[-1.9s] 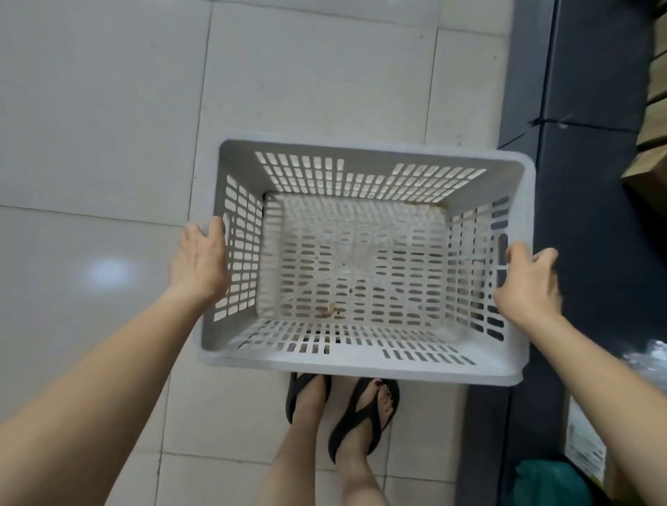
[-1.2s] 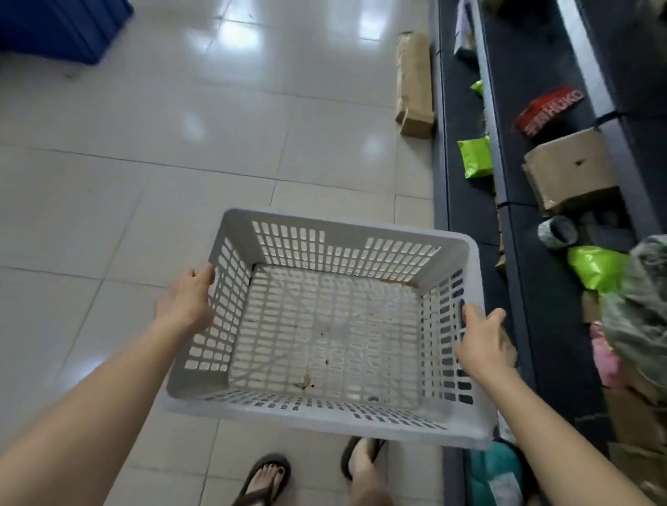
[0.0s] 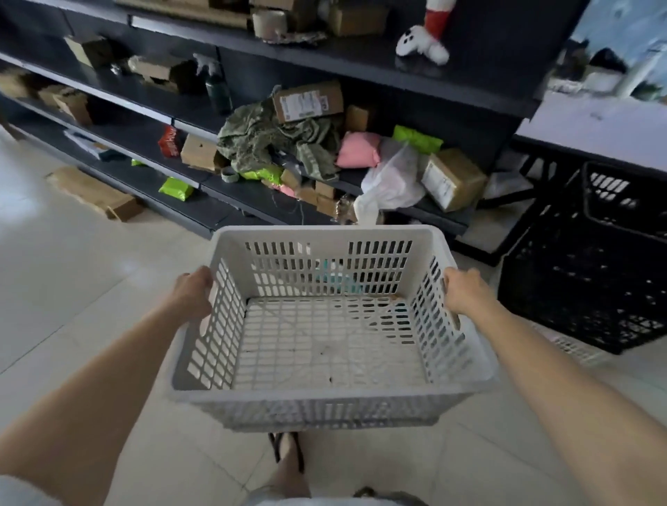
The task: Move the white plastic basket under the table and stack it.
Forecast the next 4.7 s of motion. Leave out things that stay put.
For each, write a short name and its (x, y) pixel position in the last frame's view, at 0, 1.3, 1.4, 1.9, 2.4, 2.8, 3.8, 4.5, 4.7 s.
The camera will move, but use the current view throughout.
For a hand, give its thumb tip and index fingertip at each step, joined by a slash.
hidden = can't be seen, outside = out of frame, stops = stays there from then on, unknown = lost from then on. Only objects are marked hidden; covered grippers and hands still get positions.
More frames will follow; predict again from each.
large white plastic basket: (331, 326) outside outside outside outside outside outside outside outside
left hand: (201, 304)/(207, 286) outside outside outside outside outside outside outside/(659, 84) outside/(647, 93)
right hand: (456, 295)/(451, 287) outside outside outside outside outside outside outside outside

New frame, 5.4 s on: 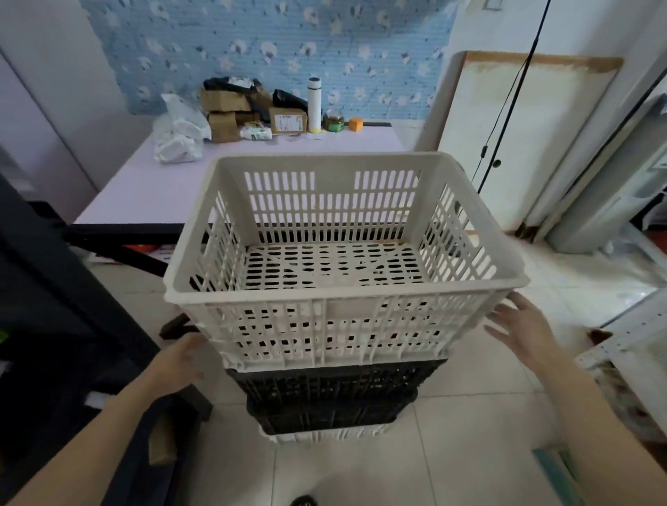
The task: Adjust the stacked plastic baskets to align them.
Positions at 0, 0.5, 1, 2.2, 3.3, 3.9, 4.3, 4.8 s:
black plastic crate with rounded rim: (330, 416) (330, 416) (330, 416) (330, 416) (329, 419) (328, 427) stops
left hand: (196, 384)/(200, 345) (265, 379)/(231, 343) (263, 379)/(227, 344) (261, 377)/(229, 344) (276, 415)/(252, 396) (276, 419)/(251, 389) (274, 420)/(252, 389) (273, 418)/(250, 397)
right hand: (498, 319)/(488, 296) (429, 375)/(449, 353) (426, 363)/(447, 347) (421, 378)/(445, 356) (393, 409)/(406, 394) (384, 430)/(403, 405) (380, 428)/(402, 410) (384, 418)/(406, 409)

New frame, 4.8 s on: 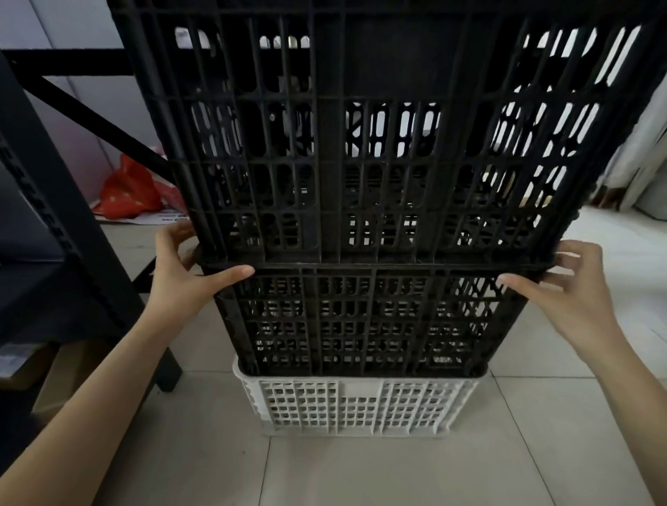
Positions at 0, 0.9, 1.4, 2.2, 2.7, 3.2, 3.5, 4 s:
large white plastic basket: outside outside outside outside outside (360, 23) (360, 28) (353, 36)
black plastic crate with thin rim: (380, 130) (380, 130) (380, 130) (380, 130) (394, 154) (383, 191) (381, 186) (360, 163)
black plastic crate with rounded rim: (367, 321) (365, 320) (365, 320) (365, 320) (373, 306) (371, 325) (367, 313) (355, 272)
white lattice plastic crate: (356, 405) (355, 406) (354, 407) (366, 370) (366, 370) (366, 359) (361, 343) (353, 295)
left hand: (249, 269)/(205, 221) (273, 384)/(245, 349) (271, 383)/(244, 347) (230, 296)/(164, 235) (266, 209)/(182, 184) (264, 254)/(203, 223) (266, 242)/(212, 213) (269, 209)/(228, 187)
right hand: (501, 276)/(558, 245) (453, 382)/(477, 367) (448, 379)/(478, 371) (512, 309)/(592, 264) (507, 213)/(580, 174) (482, 253)/(542, 239) (471, 241)/(530, 234) (442, 206)/(488, 204)

